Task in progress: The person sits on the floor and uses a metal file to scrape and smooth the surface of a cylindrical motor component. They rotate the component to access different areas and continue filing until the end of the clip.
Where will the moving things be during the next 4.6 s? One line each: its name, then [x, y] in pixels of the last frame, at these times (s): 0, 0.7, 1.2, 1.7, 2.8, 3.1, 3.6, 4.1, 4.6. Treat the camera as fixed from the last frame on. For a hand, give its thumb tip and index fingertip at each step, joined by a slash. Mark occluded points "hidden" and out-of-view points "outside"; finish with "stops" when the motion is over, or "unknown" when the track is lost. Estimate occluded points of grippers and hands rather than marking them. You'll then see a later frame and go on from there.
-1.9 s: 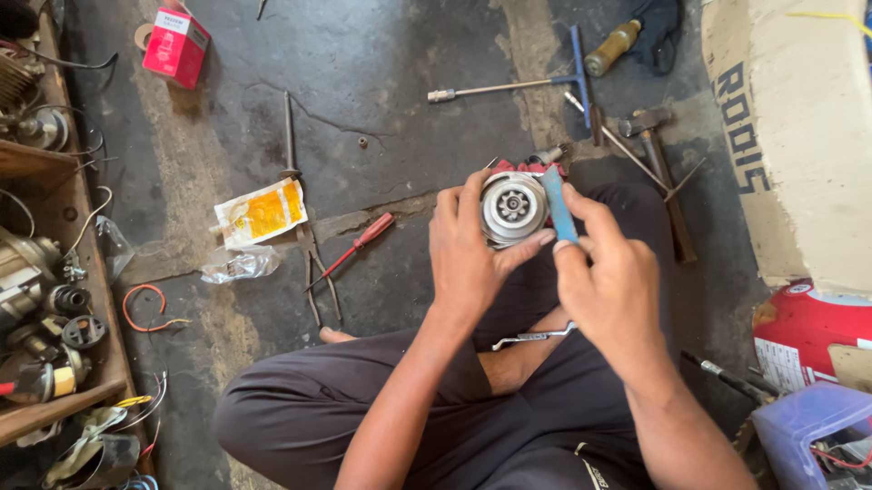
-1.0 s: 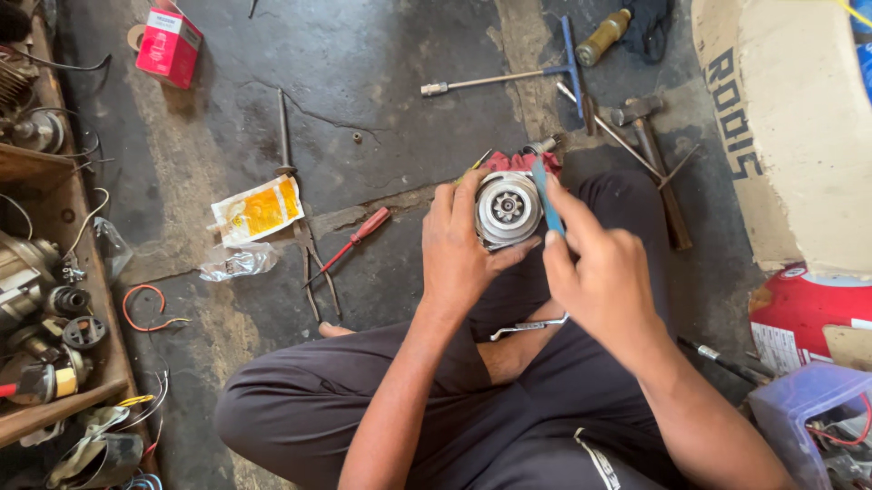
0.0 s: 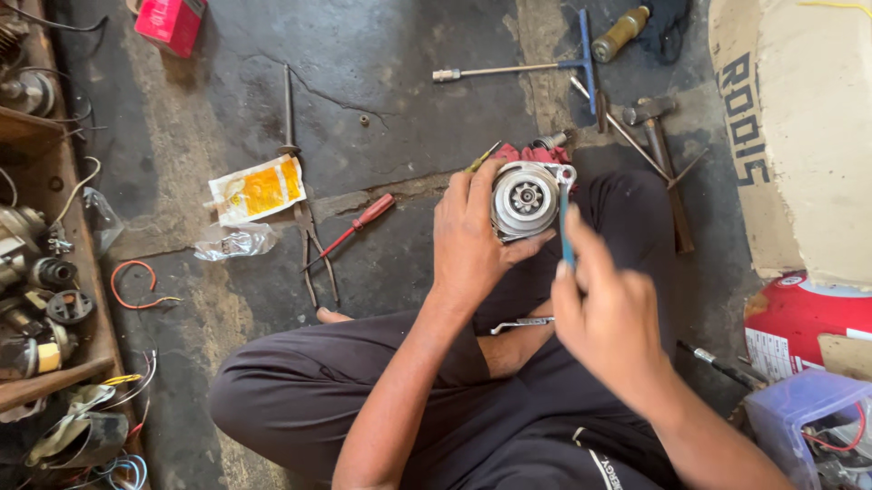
flat blue metal file: [565, 231] [562, 250] [570, 193] [562, 194] [556, 264] [491, 215] [487, 212] [501, 256] [482, 226]
left hand: [547, 239]/[498, 160] [547, 239]/[500, 159] [547, 241]/[502, 163] [547, 247]/[502, 166] [535, 246]/[498, 179] [527, 239]/[496, 176] [528, 238]/[497, 175] [528, 233]/[495, 173] [530, 241]/[492, 171]
right hand: [568, 262]/[579, 204] [553, 271]/[569, 214] [568, 234]/[581, 182] [568, 235]/[568, 177] [588, 300]/[575, 257] [524, 247]/[503, 218] [522, 248]/[503, 217] [514, 268]/[491, 238] [514, 253]/[496, 226]

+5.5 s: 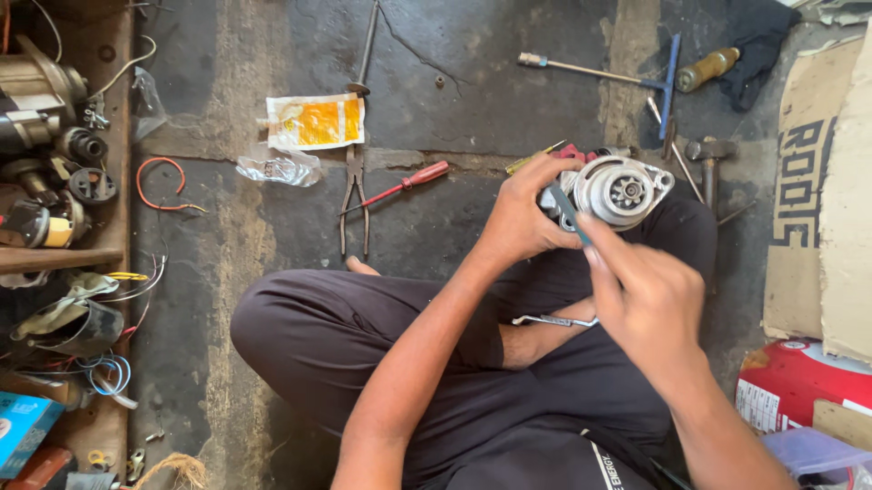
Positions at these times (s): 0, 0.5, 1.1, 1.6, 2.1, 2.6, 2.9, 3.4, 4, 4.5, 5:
flat blue metal file: [572, 220] [579, 235] [571, 192] [575, 226] [575, 212] [575, 208] [592, 233] [577, 214] [613, 242] [607, 226] [577, 209]
right hand: [593, 250]/[585, 219] [591, 251]/[587, 219] [587, 236]/[586, 202] [586, 241]/[588, 207] [583, 244]/[589, 212] [585, 240]/[589, 207] [606, 277]/[598, 246] [608, 277]/[590, 235] [645, 280]/[618, 238] [636, 261]/[621, 233] [623, 257]/[617, 234]

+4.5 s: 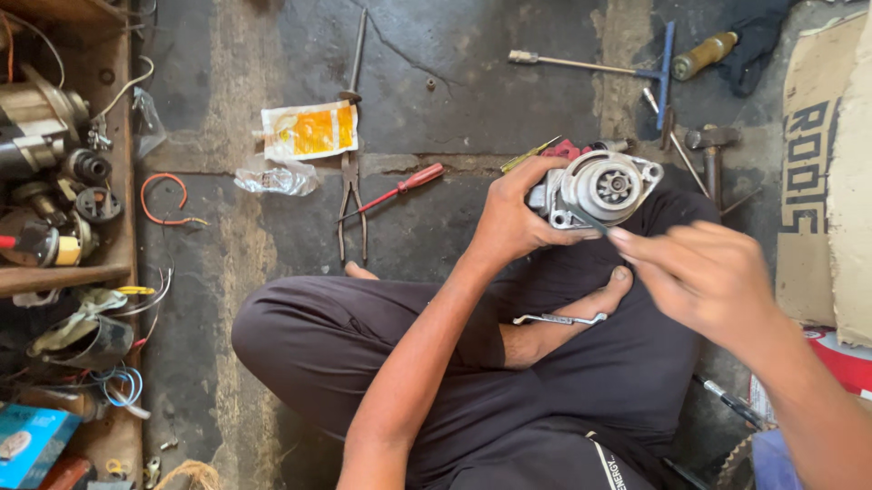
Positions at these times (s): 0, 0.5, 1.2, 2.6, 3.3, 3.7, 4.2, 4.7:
silver starter motor: [601, 189] [600, 191] [601, 190] [596, 194] [575, 190] [591, 199] [594, 205] [587, 199]
flat blue metal file: [599, 226] [568, 209] [585, 219] [613, 241] [761, 186] [633, 195] [631, 203] [626, 183]
left hand: [583, 232]/[566, 167] [582, 234]/[568, 167] [583, 230]/[568, 167] [570, 239]/[562, 169] [592, 228]/[544, 189] [598, 240]/[610, 146] [610, 229]/[596, 149] [607, 226]/[586, 150]
right hand: [631, 260]/[612, 233] [617, 256]/[609, 234] [617, 254]/[602, 229] [659, 267]/[620, 245] [741, 234]/[778, 198] [627, 230]/[650, 195] [625, 237]/[645, 205] [621, 237]/[641, 208]

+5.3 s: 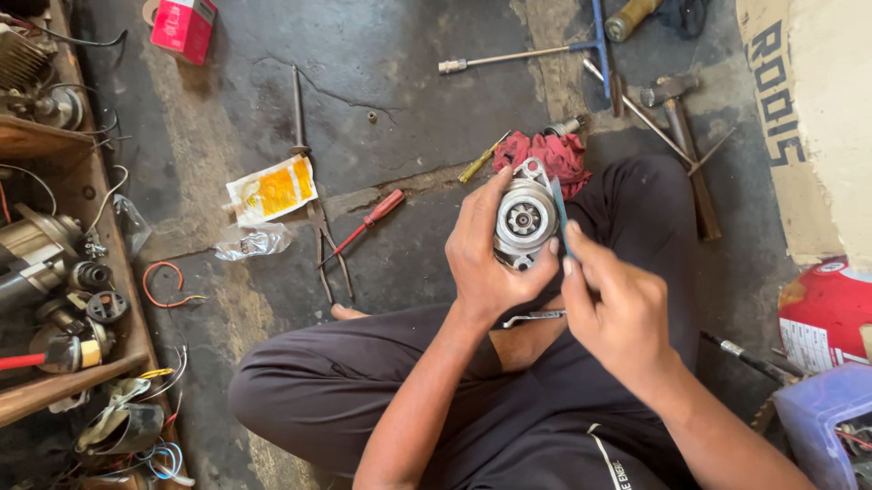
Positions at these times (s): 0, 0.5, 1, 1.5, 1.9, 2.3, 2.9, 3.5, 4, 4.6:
flat blue metal file: [561, 218] [551, 192] [542, 181] [547, 194] [544, 194] [561, 205] [607, 209] [562, 232] [568, 196] [565, 185]
left hand: [552, 239]/[505, 169] [547, 238]/[502, 171] [544, 238]/[500, 167] [546, 240]/[457, 160] [546, 242]/[456, 161] [547, 240]/[460, 162] [546, 238]/[496, 166] [540, 238]/[509, 171] stops
right hand: [566, 246]/[569, 210] [571, 240]/[568, 205] [574, 231]/[566, 194] [582, 233]/[568, 199] [582, 226]/[559, 192] [579, 234]/[567, 189] [605, 254]/[612, 220] [557, 252]/[577, 214] [559, 239]/[573, 206] [559, 237]/[576, 204]

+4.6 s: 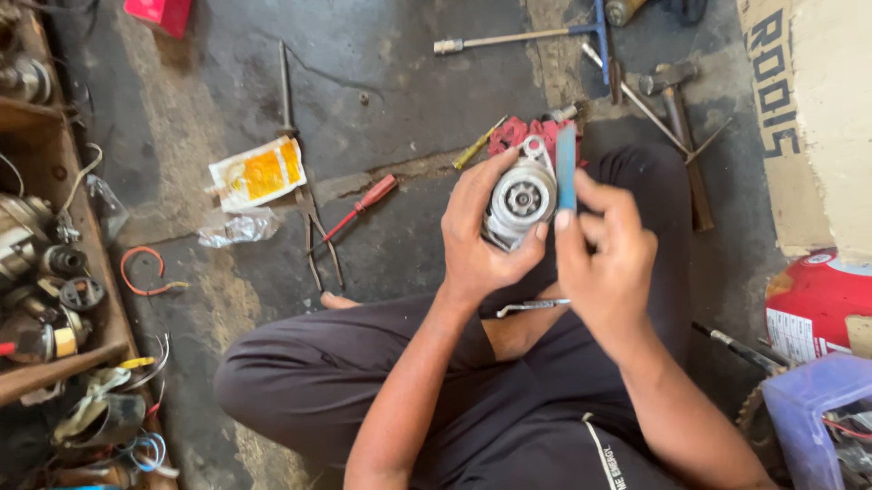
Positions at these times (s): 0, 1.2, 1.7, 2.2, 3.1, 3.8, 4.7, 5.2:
silver starter motor: [522, 199] [519, 192] [527, 186] [528, 186] [527, 188] [529, 187] [515, 178] [516, 185]
flat blue metal file: [565, 171] [545, 143] [536, 141] [521, 141] [520, 148] [521, 139] [627, 154] [548, 156]
left hand: [541, 224]/[511, 154] [555, 233]/[487, 167] [554, 228]/[490, 163] [555, 228]/[491, 162] [555, 231]/[494, 160] [554, 228]/[493, 159] [515, 230]/[514, 129] [544, 228]/[502, 155]
right hand: [559, 225]/[576, 191] [593, 147]/[565, 130] [573, 128]/[547, 123] [560, 138]/[531, 133] [559, 142]/[527, 137] [555, 130]/[515, 125] [642, 170]/[640, 139] [588, 179]/[567, 153]

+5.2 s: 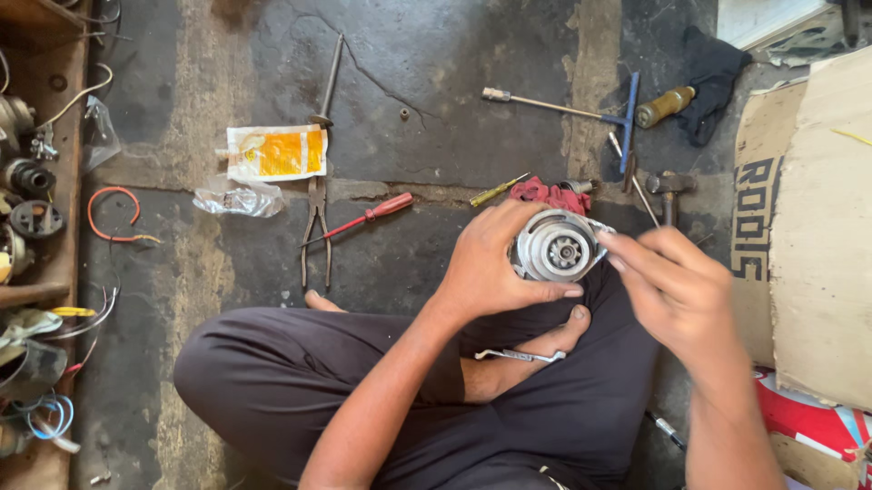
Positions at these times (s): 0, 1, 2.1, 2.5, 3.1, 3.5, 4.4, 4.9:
flat blue metal file: [594, 233] [578, 228] [558, 213] [578, 216] [542, 217] [562, 217] [571, 211] [568, 207]
left hand: [574, 295]/[552, 219] [569, 294]/[548, 219] [562, 294]/[533, 218] [559, 291]/[537, 211] stops
right hand: [622, 263]/[615, 237] [615, 257]/[606, 232] [606, 239]/[588, 209] [609, 230]/[589, 206] [600, 231]/[581, 209] [599, 224]/[576, 202] [623, 216]/[603, 193] [617, 212]/[603, 191]

